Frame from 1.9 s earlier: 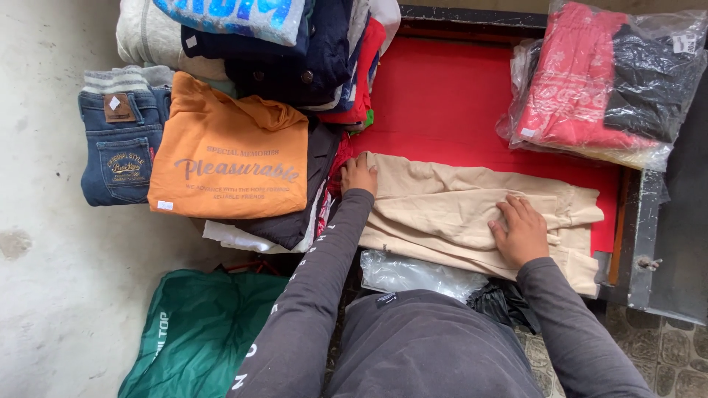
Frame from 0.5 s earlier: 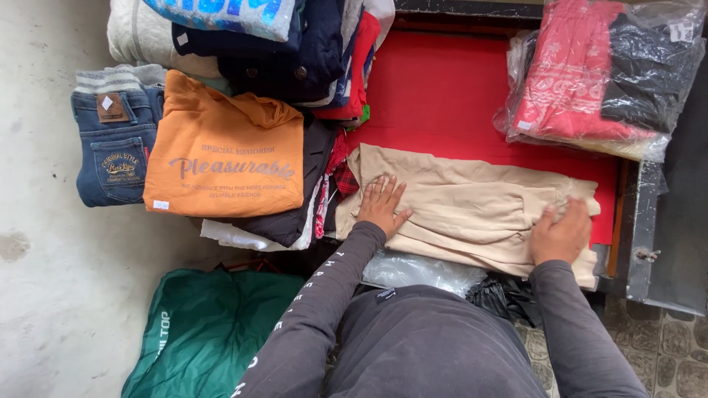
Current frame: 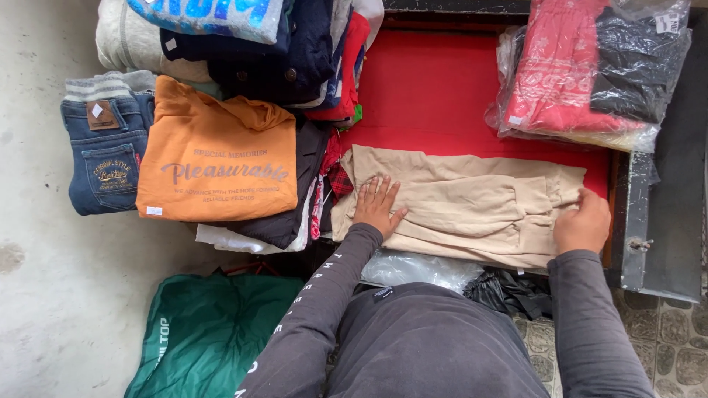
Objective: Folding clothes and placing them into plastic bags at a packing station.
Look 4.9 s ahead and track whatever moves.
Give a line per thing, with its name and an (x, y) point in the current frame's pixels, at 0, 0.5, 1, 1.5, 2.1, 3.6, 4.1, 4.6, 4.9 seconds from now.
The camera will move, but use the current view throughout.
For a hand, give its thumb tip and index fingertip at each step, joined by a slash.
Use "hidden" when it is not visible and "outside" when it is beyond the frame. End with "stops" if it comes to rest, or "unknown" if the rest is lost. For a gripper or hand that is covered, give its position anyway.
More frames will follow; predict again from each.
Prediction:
beige long-sleeved shirt: (462, 208) (462, 206) (463, 206) (461, 206) (501, 205) (455, 198) (453, 219) (451, 196) (451, 198)
left hand: (405, 210)/(398, 182) (393, 211)/(383, 203) (366, 205)/(363, 204) (364, 204)/(362, 191) (446, 219)/(436, 189) (403, 184)/(415, 178) (417, 171)/(415, 174) (407, 173)/(401, 173) (410, 178)/(406, 172)
right hand: (581, 213)/(581, 195) (575, 225)/(570, 216) (577, 229)/(577, 222) (559, 210)/(588, 210) (602, 194)/(605, 197) (444, 240)/(441, 232) (510, 183)/(496, 185) (490, 187)/(507, 188) (498, 189)/(502, 188)

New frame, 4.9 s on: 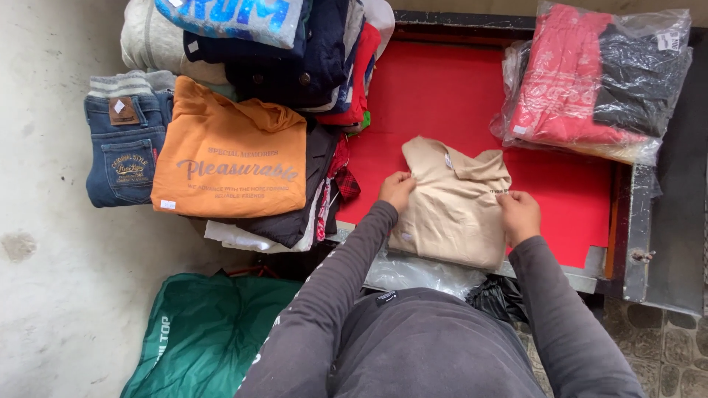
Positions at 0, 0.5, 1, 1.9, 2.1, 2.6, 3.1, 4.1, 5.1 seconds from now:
beige long-sleeved shirt: (454, 205) (455, 206) (452, 203) (455, 204) (452, 205) (449, 209) (449, 189) stops
left hand: (414, 183)/(410, 178) (414, 196)/(411, 199) (416, 203)/(409, 203) (399, 209)/(397, 214) (392, 214)/(390, 216) (405, 224)/(392, 220) (425, 222)/(422, 201) (400, 198)/(395, 199) (398, 250)/(397, 241)
right hand: (500, 197)/(504, 196) (499, 183)/(511, 178) (511, 169)/(520, 172) (502, 218)/(501, 225) (508, 220)/(507, 225) (475, 233)/(493, 235) (491, 224)/(506, 215) (500, 236)/(507, 238) (469, 251)/(472, 245)

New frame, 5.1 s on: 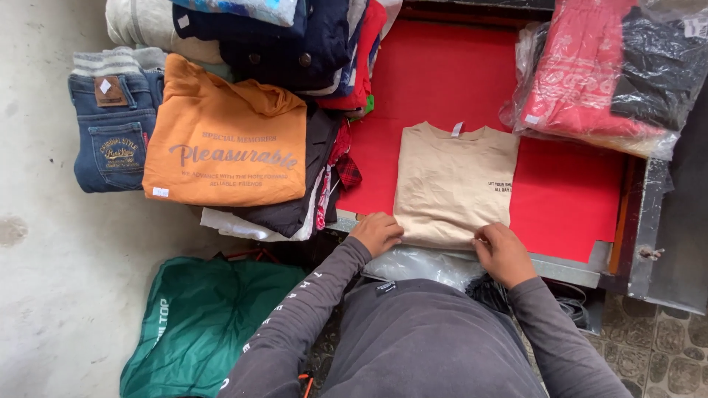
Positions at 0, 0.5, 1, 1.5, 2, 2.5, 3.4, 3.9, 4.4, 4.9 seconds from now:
clear plastic bag: hidden hidden hidden hidden hidden hidden (424, 264) (406, 260) (431, 264) (438, 265)
small white sticker: (408, 238) (409, 238) hidden hidden hidden (524, 268) (528, 272) stops
left hand: (400, 243)/(400, 234) (409, 239)/(406, 233) (406, 235)/(400, 231) (403, 231)/(395, 230) (404, 231)/(398, 231) (414, 258)/(404, 256) (420, 266)/(418, 256) (386, 249)/(379, 236) (402, 265)/(401, 253) (413, 287)/(406, 255)
right hand: (473, 245)/(476, 239) (411, 245)/(410, 233) (417, 243)/(414, 238) (416, 238)/(412, 236) (428, 240)/(425, 238) (530, 275)/(541, 265) (430, 266)/(432, 256) (436, 277)/(441, 264) (446, 246)/(447, 251) (466, 238)/(471, 251)

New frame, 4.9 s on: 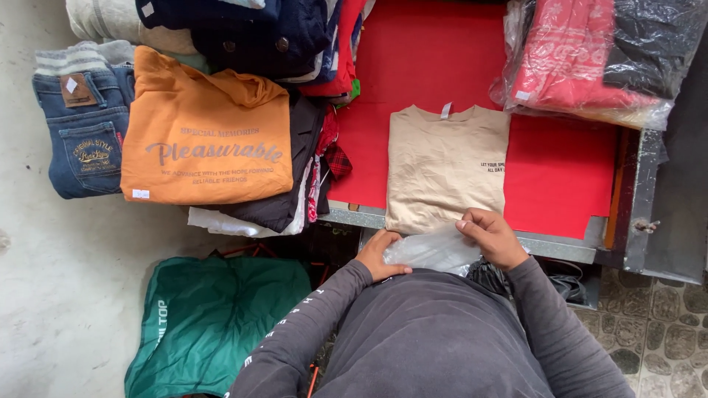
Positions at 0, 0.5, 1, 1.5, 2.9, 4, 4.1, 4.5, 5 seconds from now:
clear plastic bag: (434, 250) (549, 167) (457, 155) (451, 189) (446, 176) (440, 172) (439, 171) (437, 176) (446, 179)
left hand: (410, 274)/(401, 241) (406, 258)/(400, 248) (382, 158)/(385, 150) (399, 174)/(418, 165) (394, 187)/(395, 184) (399, 190)/(392, 182) (407, 196)/(399, 181) (372, 157)/(389, 165) (396, 158)/(389, 149)
right hand: (461, 222)/(466, 235) (656, 141)/(630, 156) (556, 179)/(571, 191) (487, 199)/(509, 138) (511, 193)/(519, 188) (507, 191)/(508, 182) (498, 187)/(508, 179) (489, 192)/(492, 183) (501, 204)/(510, 195)

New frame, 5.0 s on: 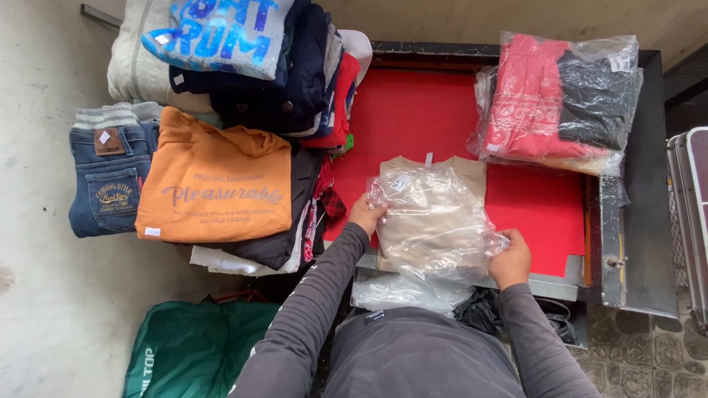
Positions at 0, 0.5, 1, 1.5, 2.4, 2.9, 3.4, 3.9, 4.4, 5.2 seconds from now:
beige long-sleeved shirt: (433, 216) (433, 216) (433, 216) (433, 216) (481, 221) (487, 210) (467, 267) (446, 224) (430, 203) (434, 209)
clear plastic bag: (434, 221) (428, 217) (425, 204) (425, 204) (407, 191) (392, 183) (405, 178) (418, 187) (428, 195) (434, 204)
left hand: (388, 202)/(380, 194) (376, 191)/(357, 184) (418, 257)/(425, 232) (413, 256)/(421, 233) (394, 219)/(392, 229) (387, 209)/(387, 181) (410, 217)/(412, 179) (430, 236)/(455, 225) (434, 261)/(447, 250) (430, 244)/(427, 224)
right hand: (486, 244)/(493, 235) (496, 242)/(499, 233) (481, 234)/(493, 221) (475, 233)/(489, 214) (497, 211)/(502, 210) (465, 220)/(483, 194) (483, 266)/(472, 250) (457, 245)/(438, 226) (434, 232)/(445, 210) (449, 212)/(459, 211)

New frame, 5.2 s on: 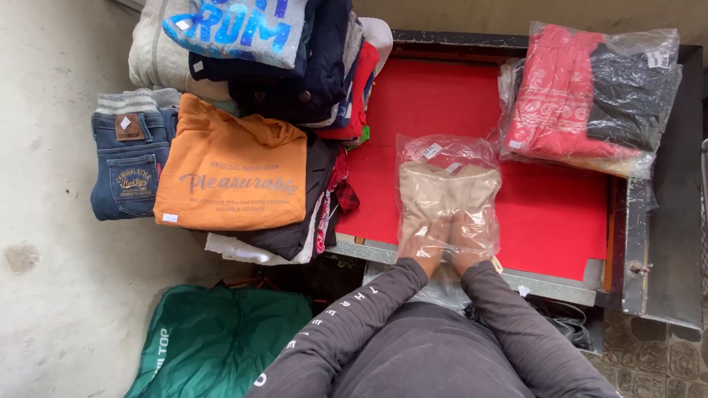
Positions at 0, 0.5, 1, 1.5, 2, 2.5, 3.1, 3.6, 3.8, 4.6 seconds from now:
beige long-sleeved shirt: (448, 205) (449, 199) (448, 193) (451, 191) (451, 190) (450, 200) stops
clear plastic bag: (448, 199) (449, 197) (449, 196) (452, 196) (452, 194) (450, 207) (452, 207) (452, 208) (453, 207) (452, 214)
left hand: (442, 240)/(440, 220) (437, 237)/(425, 215) (414, 229)/(409, 234) (424, 237)/(427, 222) (426, 229)/(425, 225) (417, 247)/(415, 236) (447, 249)/(456, 229) (439, 258)/(443, 232) (442, 260)/(445, 232) (442, 296)/(444, 286)
right hand: (464, 208)/(474, 208) (452, 247)/(463, 230) (442, 265)/(456, 232) (467, 239)/(470, 227) (469, 235)/(472, 227) (457, 254)/(459, 252) (469, 202)/(498, 200) (445, 201)/(483, 179) (446, 202)/(484, 182) (443, 266)/(457, 236)

